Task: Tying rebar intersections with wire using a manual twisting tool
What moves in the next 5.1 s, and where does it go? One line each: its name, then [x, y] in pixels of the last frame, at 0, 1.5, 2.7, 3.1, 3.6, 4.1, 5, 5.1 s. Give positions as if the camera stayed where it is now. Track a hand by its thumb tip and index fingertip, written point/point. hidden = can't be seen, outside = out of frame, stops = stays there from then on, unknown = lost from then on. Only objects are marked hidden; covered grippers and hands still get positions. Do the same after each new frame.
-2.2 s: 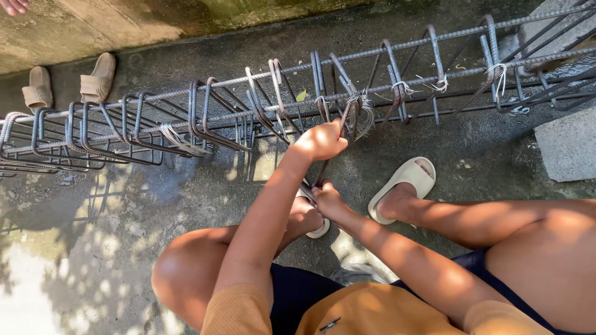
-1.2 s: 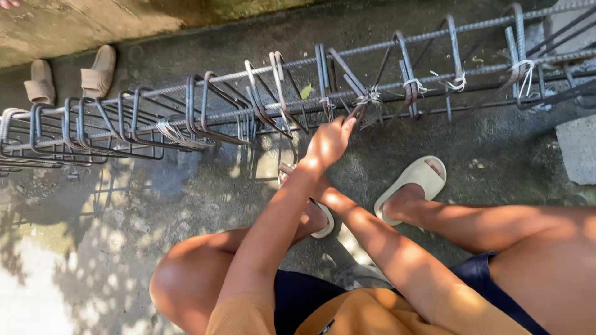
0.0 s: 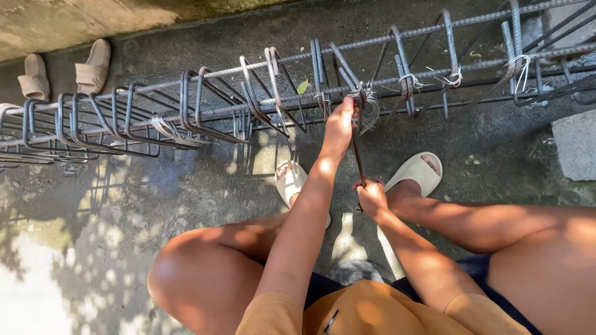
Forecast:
hooked metal twisting tool: [358, 154] [355, 153] [345, 161] [339, 159] [383, 175] [433, 98] [371, 62] [371, 62]
thin silver tie wire: [365, 95] [361, 96] [364, 94] [361, 95] [363, 98] [360, 95] [351, 87] [351, 86]
rectangular steel rebar stirrup: [350, 73] [350, 73] [340, 73] [341, 76] [345, 80] [341, 81] [335, 72] [335, 71]
left hand: [347, 101]/[356, 105] [355, 100]/[356, 110] [351, 97]/[347, 82] [344, 96]/[340, 78] [347, 101]/[330, 99] [344, 102]/[338, 112] [345, 101]/[343, 108] [344, 99]/[343, 106]
right hand: [360, 189]/[353, 191] [364, 190]/[360, 194] [362, 192]/[366, 196] [363, 193]/[364, 196] [398, 192]/[402, 197] [437, 150]/[428, 154] [360, 98]/[357, 97] [360, 101]/[357, 98]

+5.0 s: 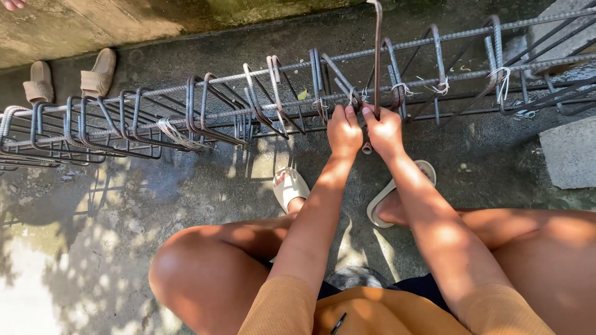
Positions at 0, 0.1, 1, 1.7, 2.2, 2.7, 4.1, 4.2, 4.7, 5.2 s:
hooked metal twisting tool: [377, 73] [377, 73] [376, 76] [382, 86] [377, 93] [376, 175] [372, 181] [369, 175] [360, 167] [364, 163]
thin silver tie wire: [358, 96] [358, 95] [359, 97] [359, 100] [356, 106] [356, 107] [359, 110] [359, 107] stops
rectangular steel rebar stirrup: [343, 82] [343, 80] [358, 76] [358, 77] [354, 83] stops
left hand: [351, 109]/[349, 116] [350, 107]/[349, 114] [358, 109]/[356, 101] [334, 107]/[358, 105] [347, 126]/[345, 152] [345, 119]/[342, 116] [363, 128]/[365, 144] [364, 128]/[365, 145] [338, 111]/[351, 107] [341, 108]/[352, 108]
right hand: [366, 107]/[363, 106] [367, 110]/[363, 107] [368, 108]/[365, 114] [370, 118]/[371, 126] [379, 120]/[381, 126] [384, 199]/[377, 208] [361, 238]/[361, 203] [355, 233]/[362, 209] [350, 220]/[368, 196] [369, 208]/[363, 196]

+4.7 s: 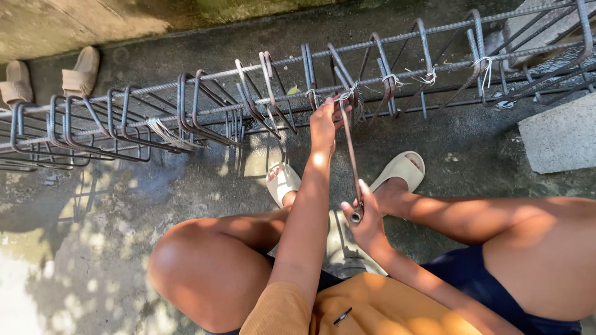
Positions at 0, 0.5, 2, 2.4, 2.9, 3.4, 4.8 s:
hooked metal twisting tool: [351, 154] [354, 150] [347, 145] [357, 141] [366, 142] [364, 167] [374, 160]
rectangular steel rebar stirrup: [344, 71] [344, 71] [344, 71] [344, 71] [344, 71] [344, 71] [334, 80]
left hand: [328, 100]/[340, 95] [330, 97]/[341, 96] [347, 102]/[344, 101] [344, 103]/[343, 106] [331, 99]/[337, 102] [349, 114]/[326, 104] [327, 118]/[317, 104]
right hand: [343, 205]/[360, 181] [360, 193]/[354, 182] [345, 189]/[351, 157] [347, 142]/[347, 139] [362, 140]/[359, 150] [357, 159]/[358, 162] [363, 151]/[358, 158]

